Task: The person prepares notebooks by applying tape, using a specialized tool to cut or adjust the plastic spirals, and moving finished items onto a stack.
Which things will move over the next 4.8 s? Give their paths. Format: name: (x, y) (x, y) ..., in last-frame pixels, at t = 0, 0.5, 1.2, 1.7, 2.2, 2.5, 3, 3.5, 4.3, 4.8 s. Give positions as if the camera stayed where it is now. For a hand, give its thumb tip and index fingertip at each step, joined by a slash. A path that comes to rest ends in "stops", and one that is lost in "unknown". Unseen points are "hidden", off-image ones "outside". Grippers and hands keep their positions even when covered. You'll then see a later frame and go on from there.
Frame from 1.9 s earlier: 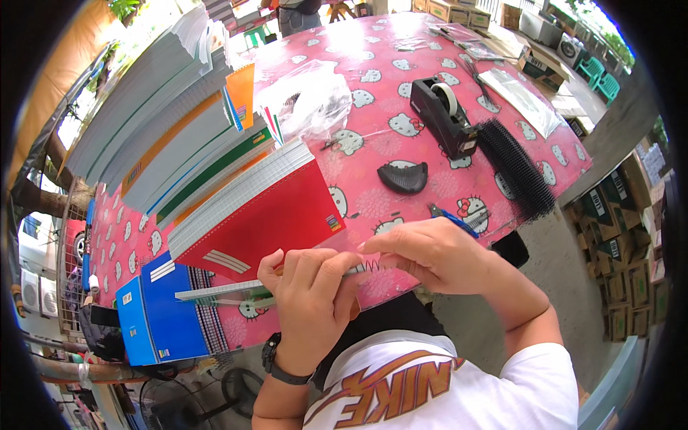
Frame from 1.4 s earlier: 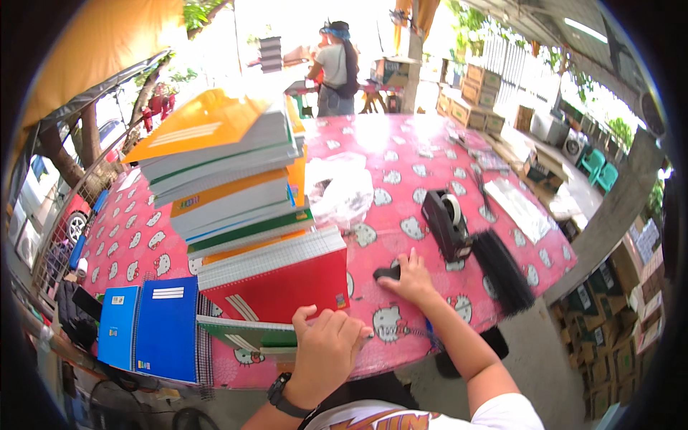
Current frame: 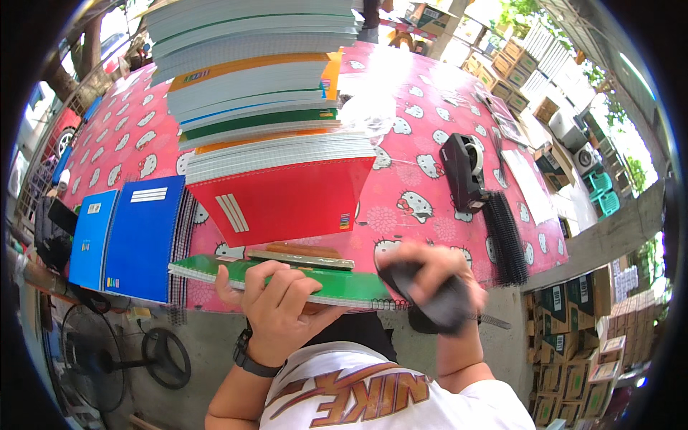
green notebook: (306, 284) (286, 274) (278, 270) (278, 253) stops
black rubber pad: (428, 296) (395, 287) (346, 282) (379, 239) (388, 245) stops
black spiral coil: (430, 312) (413, 300) (383, 297) (370, 251) stops
left hand: (346, 300)/(313, 292) (321, 288)/(290, 280) (317, 289)/(285, 265) (267, 313)/(235, 296) outside unknown
right hand: (485, 313)/(415, 295) (462, 310)/(382, 289) (368, 302)/(331, 273) (385, 262)/(369, 237) (367, 399)/(363, 387) outside outside (307, 347)/(301, 342) (271, 357)/(274, 354) (301, 381)/(288, 375)

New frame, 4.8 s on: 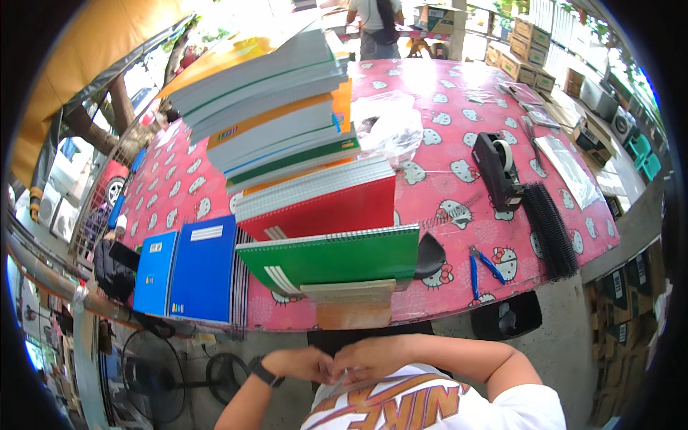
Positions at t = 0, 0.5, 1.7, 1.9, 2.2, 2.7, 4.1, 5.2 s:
green notebook: (331, 262) (348, 265) (322, 285) (320, 282) (335, 280) (342, 276) (379, 262) (375, 258)
black rubber pad: (429, 256) (429, 256) (332, 262) (324, 260) (316, 256) (285, 252) (463, 228) (463, 228)
blue-handled cutting pliers: (480, 267) (480, 267) hidden hidden hidden hidden hidden (455, 299)
black spiral coil: (411, 227) (428, 243) (408, 278) (383, 271) (378, 277) (378, 259) (391, 242) (385, 231)
left hand: (333, 385)/(335, 380) (335, 266)/(333, 249) (326, 287)/(301, 253) (287, 271)/(228, 245) (283, 278)/(265, 259) (276, 274)/(259, 253) (359, 297)/(331, 286) (321, 276)/(313, 268)
right hand: (349, 388)/(339, 383) (437, 265)/(446, 240) (350, 272)/(334, 260) (368, 256)/(332, 258) (326, 260)/(323, 250) (310, 249)/(307, 246) (457, 249)/(481, 220) (448, 305)/(442, 280)

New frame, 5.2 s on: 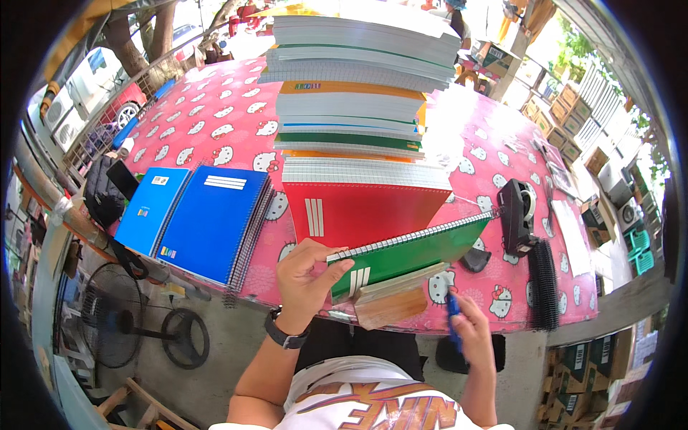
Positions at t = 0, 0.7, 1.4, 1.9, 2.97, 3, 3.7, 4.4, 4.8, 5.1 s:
green notebook: (409, 258) (417, 251) (421, 251) (207, 253) (208, 214) stops
red notebook: (363, 213) (363, 213) (363, 213) (363, 213) (363, 213) (363, 213) (354, 211) (350, 225) (355, 228) (356, 228)
blue-handled cutting pliers: (454, 317) (361, 301) (362, 322) (486, 286) (491, 288) stops
slotted wooden holder block: (396, 298) (396, 298) (396, 298) (396, 298) (379, 282) (377, 282) (366, 285) stops
black spiral coil: (414, 235) (431, 233) (446, 233) (186, 217) (248, 208) (250, 209) (257, 218) stops
left hand: (346, 263)/(340, 252) (343, 266)/(336, 252) (337, 268)/(332, 261) (73, 237)/(77, 221) (238, 258)/(213, 217) (252, 266)/(232, 218) (259, 258)/(248, 222) (301, 235)/(296, 197) (293, 239)/(295, 196) (295, 239)/(295, 201)
right hand: (449, 321)/(447, 296) (360, 323)/(371, 278) (372, 326)/(341, 309) (481, 295)/(494, 279) (396, 287)/(406, 254) (394, 286)/(403, 254) (396, 202)/(403, 171) (399, 225)/(395, 209) (398, 245)/(397, 236) (397, 246)/(397, 233)

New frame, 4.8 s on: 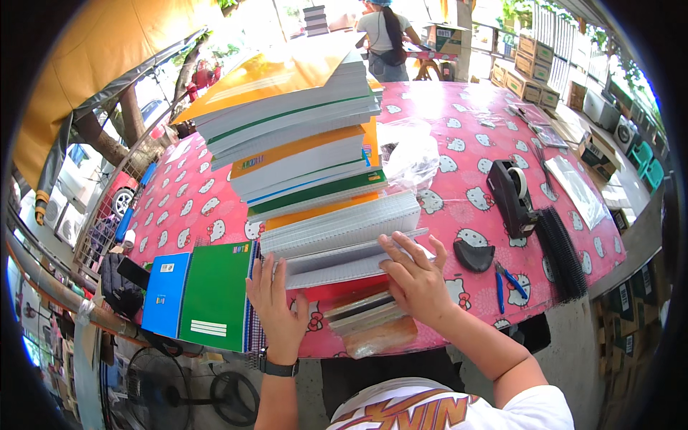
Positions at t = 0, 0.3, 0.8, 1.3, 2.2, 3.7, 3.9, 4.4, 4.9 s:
red notebook: (346, 274) (347, 274) (353, 276) (352, 273) (351, 273) (355, 277) (349, 279) (358, 272) (346, 293)
left hand: (294, 297)/(282, 261) (297, 297)/(283, 265) (300, 293)/(277, 280) (300, 287)/(279, 283) (298, 288)/(277, 286) (309, 295)/(305, 268) (294, 298)/(282, 283) (262, 314)/(234, 287) (297, 312)/(277, 290)
right hand: (393, 276)/(388, 270) (391, 279)/(386, 268) (422, 209)/(423, 217) (416, 220)/(419, 222) (430, 241)/(420, 222) (412, 269)/(411, 251) (403, 276)/(398, 262) (426, 276)/(425, 261) (414, 309)/(408, 298)

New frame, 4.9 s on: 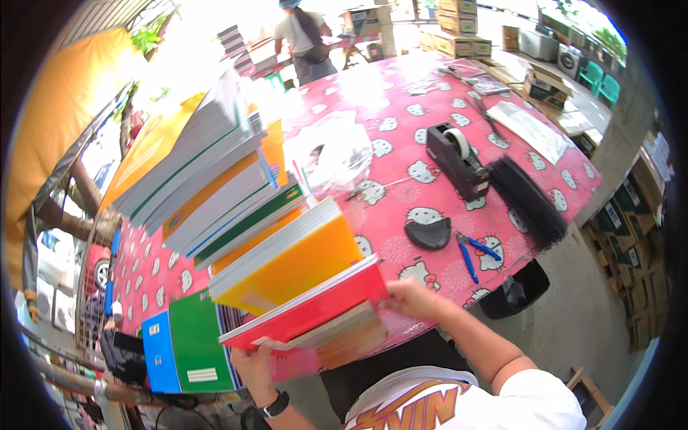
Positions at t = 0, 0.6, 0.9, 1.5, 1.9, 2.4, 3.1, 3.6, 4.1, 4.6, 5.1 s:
red notebook: (310, 310) (306, 328) (296, 334) (288, 329) (283, 329) (288, 335) (293, 343) (299, 343) (297, 339) (282, 332) (279, 331)
black spiral coil: hidden hidden hidden (527, 167) (445, 289) (430, 293) (425, 309) (427, 301) (431, 294) (421, 308) (427, 301)
left hand: (269, 340)/(245, 325) (206, 329)/(211, 320) (248, 344)/(215, 317) (380, 311)/(362, 299) (359, 322)/(357, 311) unknown
right hand: (382, 305)/(372, 296) (508, 195)/(511, 191) (510, 199)/(514, 193) (522, 163)/(518, 145) (421, 299)/(395, 287) (405, 306)/(385, 302) (397, 340)/(378, 336) (400, 347)/(382, 344) (414, 330)/(377, 331) (399, 323)/(374, 309) (389, 314)/(372, 299)

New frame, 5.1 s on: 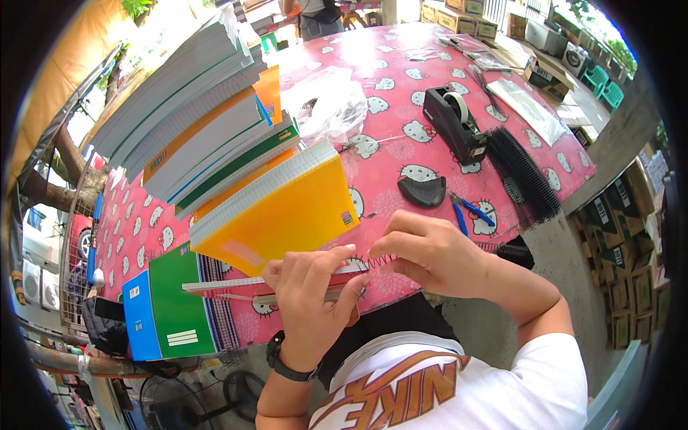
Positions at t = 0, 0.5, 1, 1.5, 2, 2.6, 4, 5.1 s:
black rubber pad: (423, 191) (419, 190) (444, 180) (512, 200) (471, 293) (409, 228) (417, 242) (347, 234)
black spiral coil: (430, 253) (423, 267) (425, 259) (432, 255) (424, 250) (430, 248) (423, 278) (392, 270)
left hand: (358, 272)/(352, 255) (372, 280)/(359, 269) (370, 278)/(359, 268) (373, 272)/(369, 258) (368, 256)/(363, 252) (346, 255)/(353, 249) (350, 291)/(327, 284) (335, 288)/(299, 282)
right hand: (387, 265)/(371, 247) (416, 204)/(444, 177) (436, 197)/(448, 165) (536, 234)/(502, 180) (514, 309)/(465, 288) (402, 249)/(414, 212) (452, 216)/(386, 239) (337, 252)/(344, 216)

